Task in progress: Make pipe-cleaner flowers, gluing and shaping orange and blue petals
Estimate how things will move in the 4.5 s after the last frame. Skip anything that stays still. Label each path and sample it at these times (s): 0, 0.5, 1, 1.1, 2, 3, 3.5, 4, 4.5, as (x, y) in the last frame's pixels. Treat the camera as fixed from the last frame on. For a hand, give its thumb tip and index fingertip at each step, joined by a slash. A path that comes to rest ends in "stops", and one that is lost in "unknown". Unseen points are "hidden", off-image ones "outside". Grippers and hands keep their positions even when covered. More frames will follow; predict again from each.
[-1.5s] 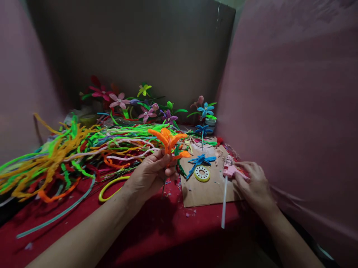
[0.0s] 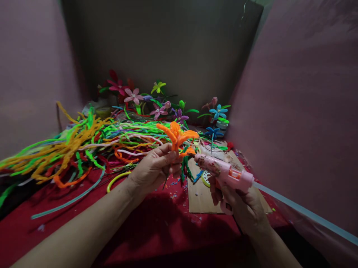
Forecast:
orange pipe-cleaner flower: (176, 137) (177, 137) (179, 138) (179, 138) (176, 136) (180, 139) (182, 142) (190, 147) (193, 149)
orange pipe-cleaner petal: (189, 152) (189, 152) (189, 152) (189, 152) (189, 151) (197, 155) (202, 155) stops
pink hot glue gun: (228, 175) (228, 176) (229, 177) (229, 177) (236, 179) (250, 181) stops
left hand: (182, 154)/(178, 152) (182, 154)/(179, 151) (182, 154)/(178, 154) (183, 154)/(178, 155) (180, 152)/(177, 152) (185, 158)/(182, 159) (188, 160)/(187, 159) (188, 162)/(182, 165) (189, 166)/(183, 168)
right hand: (221, 185)/(211, 189) (221, 185)/(210, 181) (221, 186)/(210, 180) (222, 186)/(211, 184) (228, 188)/(222, 166) (209, 183)/(202, 178) (192, 162)/(193, 162) (191, 163)/(189, 164) (192, 164)/(189, 166)

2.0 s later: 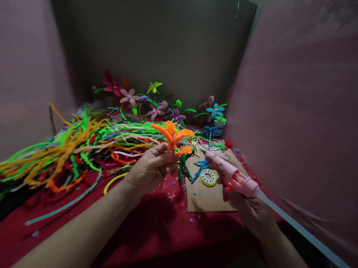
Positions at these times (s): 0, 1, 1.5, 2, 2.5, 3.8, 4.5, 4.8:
orange pipe-cleaner flower: (172, 136) (176, 139) (178, 142) (186, 147) (189, 149) (186, 154) (192, 148) (192, 147)
orange pipe-cleaner petal: (185, 150) (193, 155) (199, 154) (201, 153) (200, 155) hidden hidden hidden
pink hot glue gun: (233, 177) (249, 179) stops
left hand: (176, 152)/(173, 152) (181, 158)/(179, 160) (184, 160)/(183, 159) (185, 162)/(179, 165) (186, 166)/(179, 168) (185, 178)/(182, 178) (186, 159)/(190, 165) (189, 159)/(189, 161)
right hand: (225, 186)/(219, 165) (206, 182)/(199, 177) (189, 162)/(190, 161) (187, 163)/(185, 164) (188, 163)/(186, 166) (183, 169)/(182, 164) (187, 160)/(184, 162) (187, 159)/(184, 161)

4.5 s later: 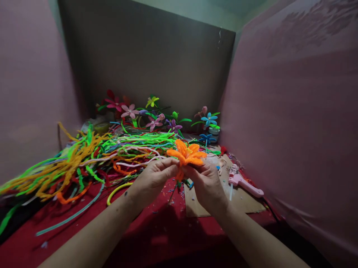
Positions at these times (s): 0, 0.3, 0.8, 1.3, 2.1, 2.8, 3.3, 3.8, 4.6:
orange pipe-cleaner flower: (186, 156) (186, 155) (186, 158) (185, 155) (176, 162) (184, 181) (179, 157) (174, 154) (160, 143)
left hand: (181, 165)/(185, 171) (183, 165)/(184, 167) (185, 166)/(183, 172) (182, 162)/(179, 169) (175, 170)/(173, 173) (177, 182)/(173, 186) (176, 164)/(176, 168) (175, 165)/(173, 168) (163, 152)/(161, 156)
right hand: (182, 166)/(179, 168) (182, 165)/(179, 167) (183, 168)/(183, 181) (195, 156)/(191, 155) (199, 151)/(191, 155) (176, 156)/(181, 163) (187, 162)/(183, 144) (169, 187)/(167, 162) (199, 157)/(199, 160)

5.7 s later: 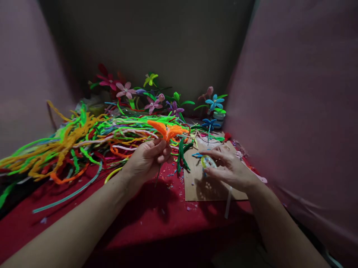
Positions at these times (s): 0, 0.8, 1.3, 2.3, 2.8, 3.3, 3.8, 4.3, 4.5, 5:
orange pipe-cleaner flower: (167, 132) (163, 132) (162, 131) (173, 137) (176, 138) (177, 137) (172, 137) (166, 134) (168, 135) (169, 136)
yellow-and-white thread spool: (208, 163) (178, 162) hidden hidden hidden hidden hidden (161, 163) (163, 161) (172, 158)
right hand: (205, 167)/(200, 155) (178, 155)/(174, 148) (178, 151)/(174, 154) (173, 148)/(173, 151) (176, 148)/(175, 154) (174, 147)/(172, 146) (174, 155)/(173, 151) (175, 158)/(179, 144) (173, 161)/(181, 141) (176, 161)/(184, 142)

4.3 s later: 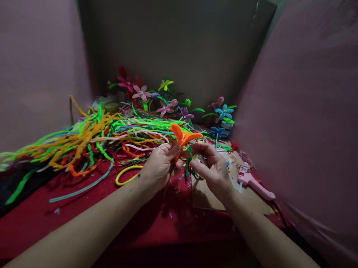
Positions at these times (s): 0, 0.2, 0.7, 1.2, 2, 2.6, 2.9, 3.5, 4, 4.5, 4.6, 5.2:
orange pipe-cleaner flower: (183, 138) (185, 140) (187, 140) (179, 132) (185, 138) (182, 139) (188, 150) (201, 158) (213, 159) (214, 151) (213, 148) (209, 148)
yellow-and-white thread spool: (197, 165) (198, 164) (203, 162) hidden hidden hidden hidden (237, 174) (247, 185) (288, 193) (244, 177) hidden
left hand: (186, 144)/(183, 151) (187, 144)/(186, 153) (190, 148)/(188, 152) (184, 143)/(181, 145) (188, 149)/(190, 151) (186, 150)/(187, 150) (188, 159)/(190, 157) (203, 166)/(207, 163) (216, 169)/(219, 167) (217, 158)/(219, 164) (215, 154)/(216, 163) (208, 156)/(203, 166)
right hand: (191, 162)/(194, 149) (187, 165)/(197, 146) (190, 165)/(200, 148) (193, 164)/(193, 165) (197, 158)/(195, 155) (197, 160)/(197, 161) (214, 156)/(212, 158) (243, 164)/(239, 167) (258, 181)/(255, 185) (298, 186)/(280, 194) (257, 178)/(251, 184) (208, 160)/(207, 166)

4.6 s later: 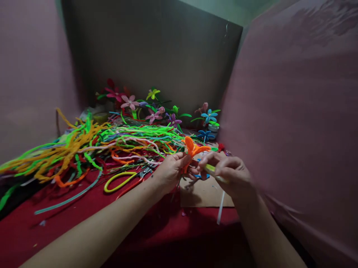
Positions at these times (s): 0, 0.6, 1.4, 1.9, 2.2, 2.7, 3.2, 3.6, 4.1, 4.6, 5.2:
orange pipe-cleaner flower: (193, 150) (189, 150) (192, 151) (190, 152) (191, 155) (197, 154) (196, 154) (196, 155) (196, 154) (197, 158) (185, 141)
yellow-and-white thread spool: (213, 171) hidden hidden (195, 175) (195, 178) (196, 177) (198, 178) (197, 179) (197, 176) (201, 179) (191, 165)
left hand: (194, 155)/(197, 163) (188, 157)/(184, 166) (188, 157)/(181, 166) (185, 155)/(180, 165) (187, 160)/(184, 171) (190, 162)/(190, 168) (189, 161)/(186, 174) (191, 162)/(187, 178) (189, 167)/(191, 171) (191, 167)/(190, 177) (182, 153)/(182, 160)
right hand: (222, 170)/(219, 177) (188, 161)/(188, 166) (187, 160)/(186, 162) (186, 161)/(187, 157) (187, 167)/(186, 162) (190, 163)/(190, 159) (191, 164)/(192, 160) (192, 167)/(193, 165) (191, 163)/(193, 159) (192, 169)/(191, 158) (180, 155)/(181, 148)

